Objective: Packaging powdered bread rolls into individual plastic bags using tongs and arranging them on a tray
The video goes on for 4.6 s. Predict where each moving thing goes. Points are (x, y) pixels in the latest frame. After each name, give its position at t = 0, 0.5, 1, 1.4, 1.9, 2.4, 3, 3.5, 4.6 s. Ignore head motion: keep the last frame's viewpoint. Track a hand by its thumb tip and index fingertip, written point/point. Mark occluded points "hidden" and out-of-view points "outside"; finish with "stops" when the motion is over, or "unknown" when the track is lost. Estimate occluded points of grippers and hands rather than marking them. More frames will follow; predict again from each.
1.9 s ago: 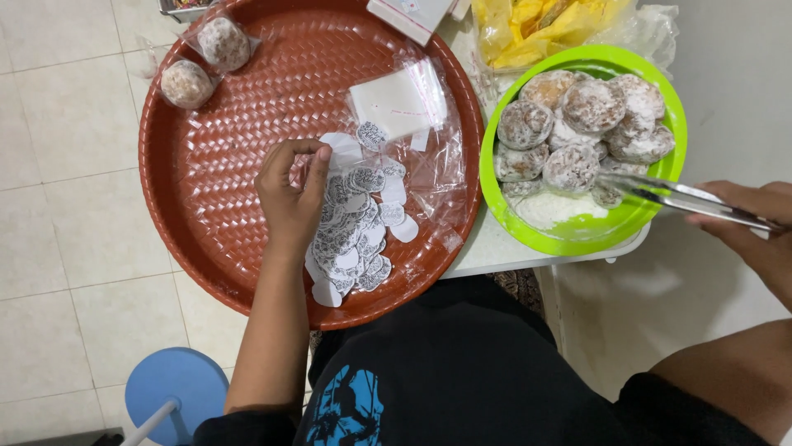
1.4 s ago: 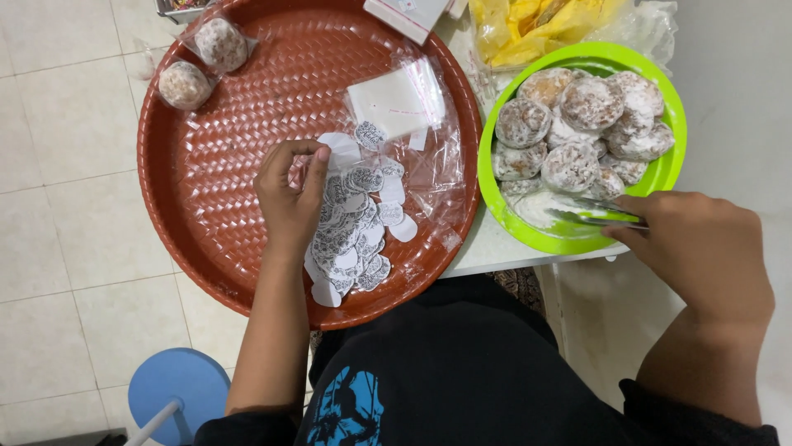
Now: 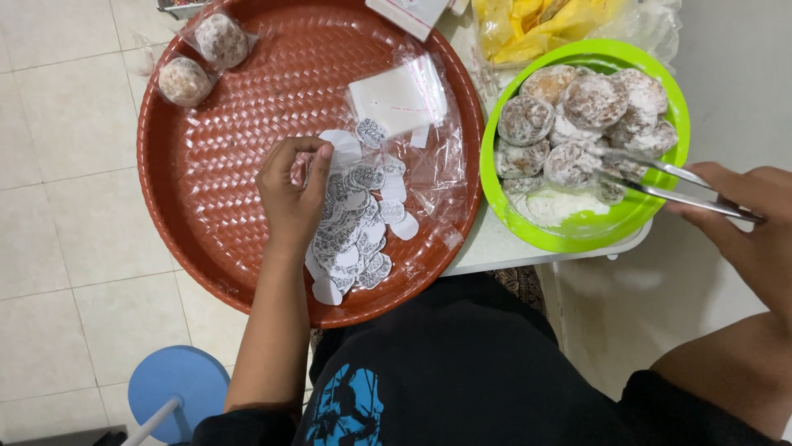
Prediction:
metal tongs: (674, 183) (675, 191) (672, 180) (678, 200) (676, 187) (665, 177) (674, 185) (599, 215) (674, 178)
right hand: (674, 204)/(673, 174) (681, 204)/(675, 183) (670, 193)/(667, 177) (678, 218)/(680, 185) (679, 204)/(680, 177) (667, 197)/(672, 159) (672, 205)/(676, 170) (600, 231)/(609, 203) (673, 197)/(674, 162)

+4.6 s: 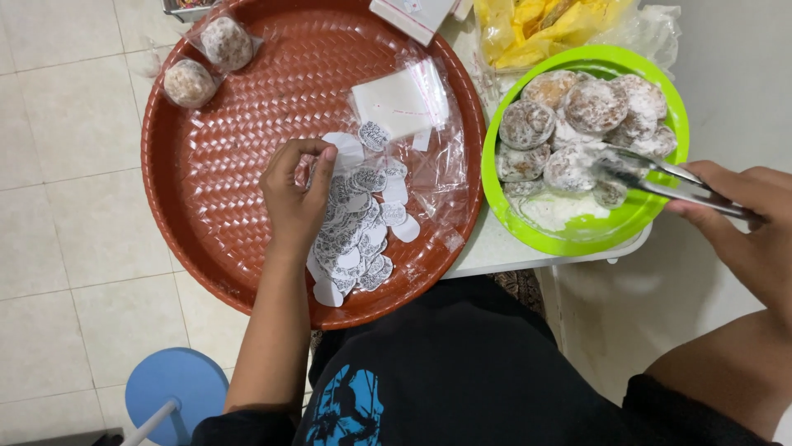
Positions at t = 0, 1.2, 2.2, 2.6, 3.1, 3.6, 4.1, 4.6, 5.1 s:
metal tongs: (674, 183) (661, 190) (655, 199) (646, 201) (658, 202) (633, 222) (659, 221) (625, 215) (621, 219)
small clear plastic bag: (351, 171) (349, 166) (355, 168) (355, 171) (355, 173) (365, 182) (374, 187) (387, 187) (389, 186)
powdered bread roll: (572, 170) (572, 170) (572, 170) (572, 170) (572, 170) (557, 206) (566, 198) (553, 209) (558, 221)
left hand: (333, 150)/(330, 153) (325, 145)/(324, 146) (333, 146)/(330, 145) (334, 151)/(329, 151) (331, 150)/(328, 153) (346, 161)/(343, 162) (358, 166)/(355, 167) (372, 170)/(368, 166) (373, 169)/(370, 167)
right hand: (673, 202)/(675, 167) (659, 216)/(666, 167) (647, 235)/(673, 179) (635, 231)/(661, 181) (653, 232)/(677, 185) (641, 250)/(645, 200) (665, 248)/(669, 201) (634, 235)/(634, 203) (643, 242)/(632, 195)

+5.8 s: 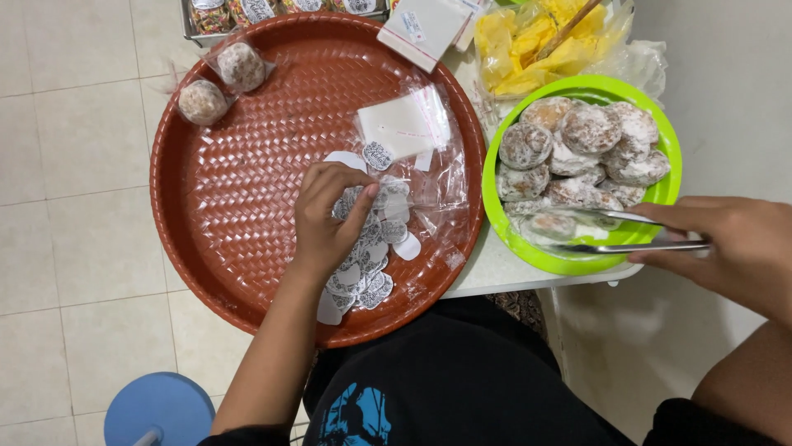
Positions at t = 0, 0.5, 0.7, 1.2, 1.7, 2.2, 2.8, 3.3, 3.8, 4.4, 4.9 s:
metal tongs: (631, 233) (632, 245) (602, 244) (622, 244) (630, 234) (626, 236) (630, 245) (642, 244) (649, 226) (634, 243) (662, 242)
right hand: (638, 258)/(631, 204) (641, 260)/(632, 230) (617, 256)/(618, 223) (639, 260)/(626, 227) (627, 254)/(630, 213) (635, 257)/(632, 217) (646, 267)/(632, 225) (657, 273)/(651, 221) (655, 251)/(655, 203) (642, 263)/(646, 223) (673, 263)/(665, 227)

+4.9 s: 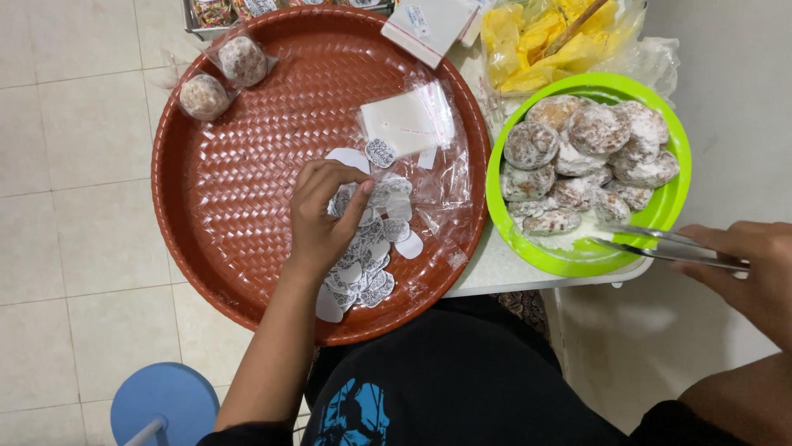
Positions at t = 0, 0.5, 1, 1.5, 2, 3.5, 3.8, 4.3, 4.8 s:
metal tongs: (668, 244) (600, 240) (645, 241) (621, 237) (662, 236) (625, 240) (631, 241) (618, 245) (653, 232)
powdered bread roll: (551, 223) (551, 223) (551, 223) (546, 221) (548, 221) (563, 225) (565, 226) (569, 226) (582, 220)
right hand: (678, 266)/(671, 229) (614, 257)/(621, 238) (656, 261)/(653, 226) (633, 258)/(632, 217) (671, 259)/(666, 215) (636, 262)/(647, 229) (642, 259)/(654, 228) (628, 272)/(634, 234) (665, 258)/(656, 212)

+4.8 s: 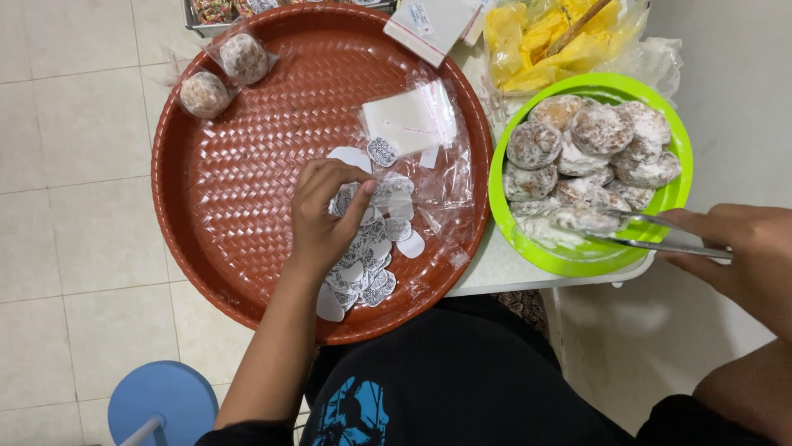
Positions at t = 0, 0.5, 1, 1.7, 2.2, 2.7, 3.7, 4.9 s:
metal tongs: (656, 233) (633, 241) (658, 241) (673, 241) (724, 221) (726, 218) (713, 218) (697, 215)
small clear plastic bag: (390, 198) (391, 198) (392, 199) (418, 210) (501, 198) (563, 187) (594, 192) (611, 192)
powdered bread roll: (584, 221) (569, 228) (583, 227) (590, 223) (618, 193) (619, 185) (608, 180) (612, 173)
left hand: (375, 183)/(370, 183) (374, 183)/(369, 182) (376, 184)/(373, 184) (408, 202)/(405, 196) (491, 186)/(493, 169) (555, 168)/(561, 152) (586, 179)/(585, 168) (601, 185)/(609, 180)
right hand: (667, 260)/(659, 213) (646, 263)/(641, 228) (674, 265)/(659, 227) (687, 266)/(670, 231) (737, 245)/(733, 214) (745, 244)/(734, 210) (713, 242)/(709, 202) (708, 240)/(707, 201)

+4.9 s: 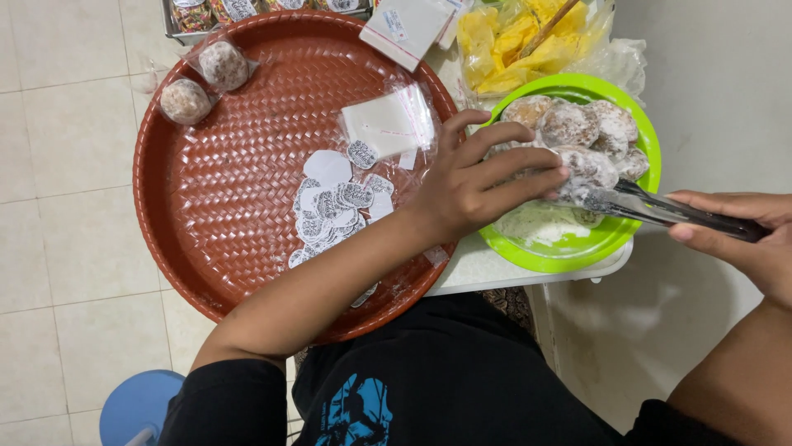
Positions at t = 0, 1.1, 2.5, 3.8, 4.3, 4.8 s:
metal tongs: (662, 208) (663, 199) (683, 221) (556, 243) (581, 248) (573, 227)
small clear plastic bag: (569, 186) (574, 180) (546, 181) (543, 179) (535, 172) (537, 174)
powdered bread roll: (582, 170) (571, 167) (537, 176) (532, 175) (524, 167) (526, 170)
left hand: (562, 179)/(565, 173) (554, 194)/(551, 114) (536, 200)/(559, 118) (534, 190)/(550, 116) (531, 183)/(539, 106) (531, 188)/(542, 112)
right hand: (673, 232)/(672, 194) (667, 219)/(661, 178) (686, 236)/(679, 227) (570, 266)/(574, 233) (589, 262)/(596, 231) (602, 239)/(604, 243)

